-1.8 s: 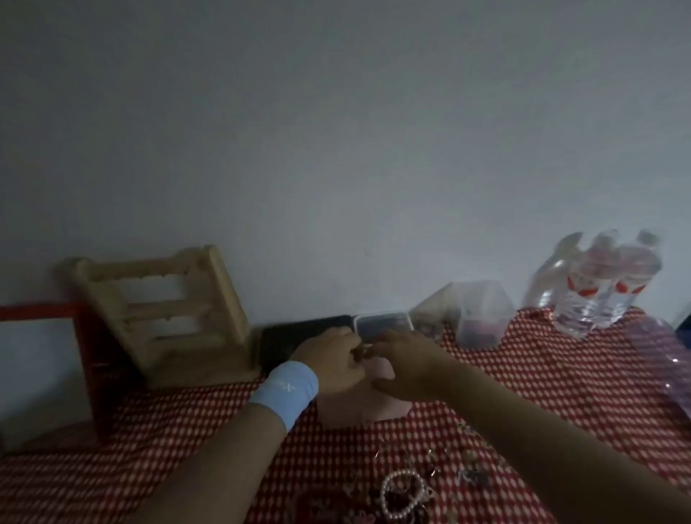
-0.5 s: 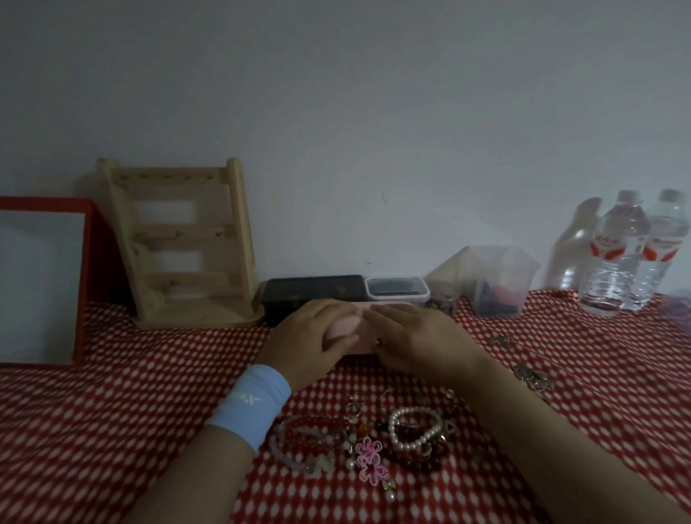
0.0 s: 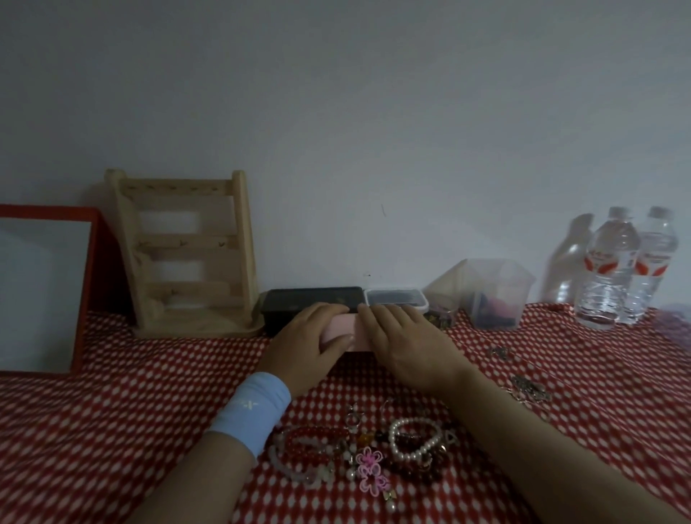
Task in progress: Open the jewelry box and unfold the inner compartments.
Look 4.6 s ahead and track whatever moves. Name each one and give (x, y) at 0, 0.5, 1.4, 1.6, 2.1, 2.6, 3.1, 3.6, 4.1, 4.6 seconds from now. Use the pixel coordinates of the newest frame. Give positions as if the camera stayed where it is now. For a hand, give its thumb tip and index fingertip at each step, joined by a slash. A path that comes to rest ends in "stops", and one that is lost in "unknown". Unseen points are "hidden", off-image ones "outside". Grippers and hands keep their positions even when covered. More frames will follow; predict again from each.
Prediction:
pink jewelry box: (355, 336) (363, 348) (362, 340) (359, 339) (358, 338) (357, 351) (357, 351) (356, 348) (356, 353) (366, 340)
left hand: (350, 333)/(349, 305) (343, 339)/(344, 321) (312, 289)/(315, 278) (318, 304)/(307, 276) (331, 331)/(320, 314) (318, 335)/(311, 346) (358, 374)/(350, 338) (309, 330)/(304, 291) (340, 406)/(339, 334) (359, 392)/(342, 334)
right hand: (373, 340)/(367, 306) (361, 328)/(353, 318) (387, 280)/(385, 275) (380, 268)/(381, 276) (396, 312)/(404, 288) (378, 370)/(374, 337) (387, 358)/(390, 345) (384, 311)/(384, 297) (371, 411)/(363, 380) (379, 390)/(382, 378)

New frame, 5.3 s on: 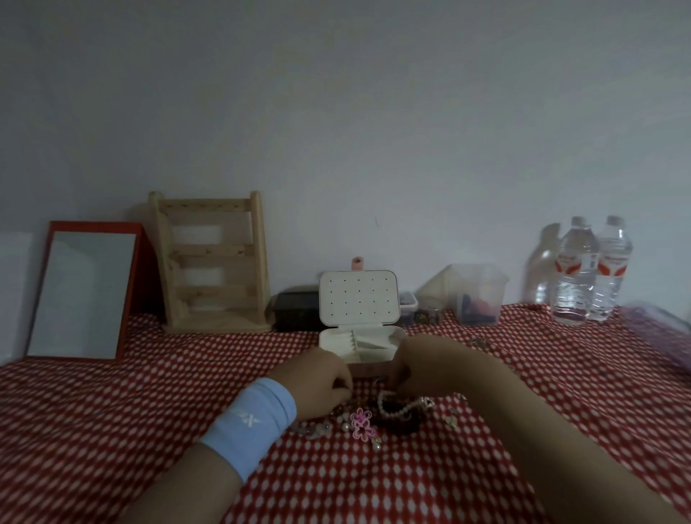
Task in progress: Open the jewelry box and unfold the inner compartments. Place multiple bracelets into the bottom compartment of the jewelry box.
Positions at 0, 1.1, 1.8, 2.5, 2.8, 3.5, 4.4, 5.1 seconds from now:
white pearl bracelet: (401, 404) (274, 377) (274, 377) (274, 377) (274, 377) (274, 377) (274, 377) hidden
red bead bracelet: (315, 409) (315, 409) (284, 345) hidden hidden (276, 352) stops
dark brown bead bracelet: (398, 418) (398, 418) (398, 418) (398, 418) (398, 418) (398, 418) (397, 413) (386, 364)
pale translucent bead bracelet: (310, 427) (310, 427) (310, 427) (310, 427) (310, 427) (304, 422) hidden (291, 415)
pale pink charm bracelet: hidden hidden (308, 413) (308, 413) (296, 416) (232, 420) (227, 419) hidden
left hand: (351, 385)/(356, 385) (262, 356)/(263, 366) (281, 336)/(285, 336) (287, 359)/(288, 366) (296, 403)/(296, 399) (227, 390)/(239, 380) (378, 392)/(378, 395) (377, 341)/(381, 344)
right hand: (395, 387)/(385, 385) (287, 358)/(278, 353) (287, 338)/(285, 331) (300, 372)/(297, 370) (306, 404)/(309, 395) (304, 420)/(307, 394) (399, 401)/(403, 386) (395, 354)/(392, 357)

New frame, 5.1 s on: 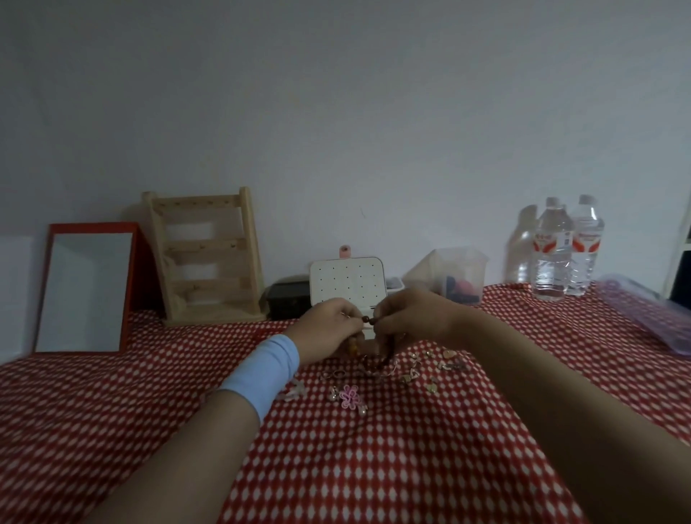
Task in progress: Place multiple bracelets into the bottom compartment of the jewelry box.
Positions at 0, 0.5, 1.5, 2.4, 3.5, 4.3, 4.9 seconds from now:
dark brown bead bracelet: (369, 338) (364, 306) (369, 336) stops
thin silver bangle: (377, 366) (377, 366) (377, 366) (377, 366) (377, 366) (362, 309) (367, 315)
left hand: (360, 319)/(364, 321) (352, 311)/(350, 300) (364, 329)/(362, 333) (354, 317)/(357, 320) (360, 305)/(364, 298) (352, 293)/(355, 292) (357, 316)/(357, 313)
right hand: (377, 329)/(374, 332) (379, 301)/(378, 290) (380, 333)/(379, 336) (372, 317)/(364, 318) (376, 314)/(372, 312) (369, 295)/(368, 301) (379, 314)/(377, 310)

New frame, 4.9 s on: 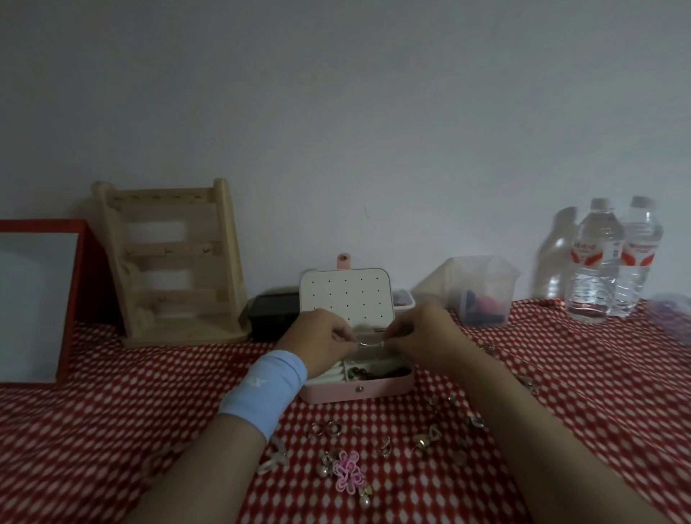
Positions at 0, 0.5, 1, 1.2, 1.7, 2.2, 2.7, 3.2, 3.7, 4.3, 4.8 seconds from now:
pale translucent bead bracelet: (262, 455) (262, 455) (262, 455) (262, 455) (256, 447) (278, 387) (351, 318) (371, 367) stops
left hand: (359, 345)/(358, 341) (363, 356)/(366, 351) (346, 345)/(352, 342) (288, 350)/(297, 348) (252, 422)/(251, 422) (265, 358)/(267, 365) (337, 296)/(345, 290) (365, 366)/(363, 364) (364, 367)/(361, 366) (329, 351)/(334, 351) (233, 422)/(246, 402)
right hand: (387, 342)/(383, 337) (393, 332)/(383, 322) (387, 345)/(367, 346) (346, 343)/(325, 346) (268, 425)/(259, 416) (290, 364)/(277, 352) (364, 313)/(355, 327) (384, 355)/(379, 351) (397, 358)/(391, 355) (375, 351)/(365, 351) (247, 408)/(244, 380)

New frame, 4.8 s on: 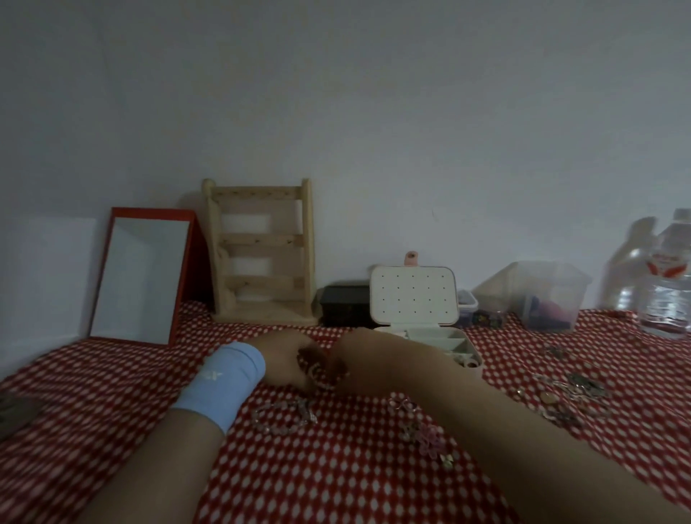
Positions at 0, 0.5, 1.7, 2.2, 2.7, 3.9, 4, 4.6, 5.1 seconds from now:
white pearl bracelet: (322, 375) (329, 367) (433, 333) stops
pale pink charm bracelet: (283, 416) (283, 416) (283, 416) (283, 416) (284, 417) (414, 321) (426, 320) (434, 345) (435, 352)
left hand: (319, 389)/(327, 375) (326, 362)/(329, 359) (426, 330)/(427, 328) (363, 329)/(365, 328) (285, 425)/(285, 409) (409, 324)/(405, 316) (420, 326)/(421, 320) (429, 342)/(430, 341) (327, 330)/(332, 316)
right hand: (332, 378)/(326, 356) (342, 374)/(336, 367) (446, 331)/(442, 329) (405, 314)/(396, 317) (288, 404)/(299, 399) (427, 320)/(426, 322) (439, 322)/(438, 319) (452, 343)/(443, 342) (369, 321)/(360, 326)

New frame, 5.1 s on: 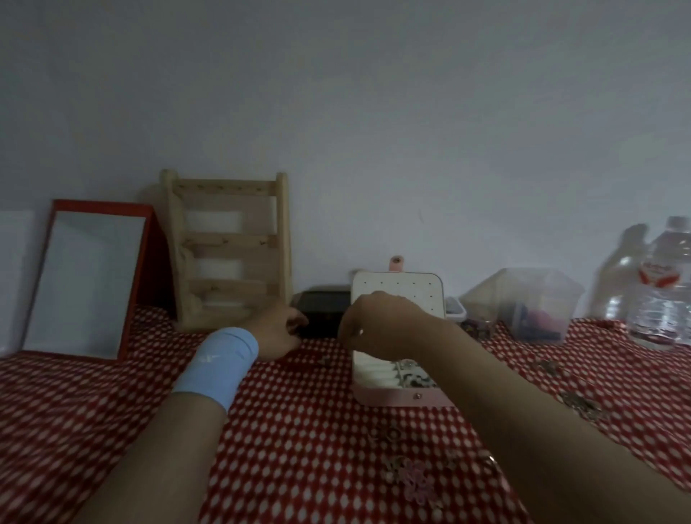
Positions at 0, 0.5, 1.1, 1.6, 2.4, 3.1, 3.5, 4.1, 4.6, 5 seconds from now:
red bead bracelet: (302, 361) (301, 357) (386, 308) (422, 339) (420, 343) (423, 345) (425, 347) hidden hidden hidden
small silver ring: (392, 434) (392, 434) (392, 434) (392, 434) (392, 434) (392, 434) (382, 423) (376, 331) (366, 346) (367, 352)
left hand: (301, 343)/(308, 326) (296, 372)/(294, 366) (374, 317)/(373, 304) (411, 344)/(412, 336) (409, 339)/(407, 345) (372, 395)/(372, 397) (378, 439)/(379, 433) (372, 333)/(376, 328) (360, 346)/(364, 341) (367, 355)/(374, 351)
right hand: (348, 335)/(339, 339) (318, 356)/(326, 356) (404, 312)/(399, 306) (429, 344)/(433, 338) (430, 335)/(424, 337) (389, 406)/(382, 398) (389, 422)/(383, 415) (383, 331)/(383, 334) (372, 352)/(372, 348) (374, 350)/(371, 351)

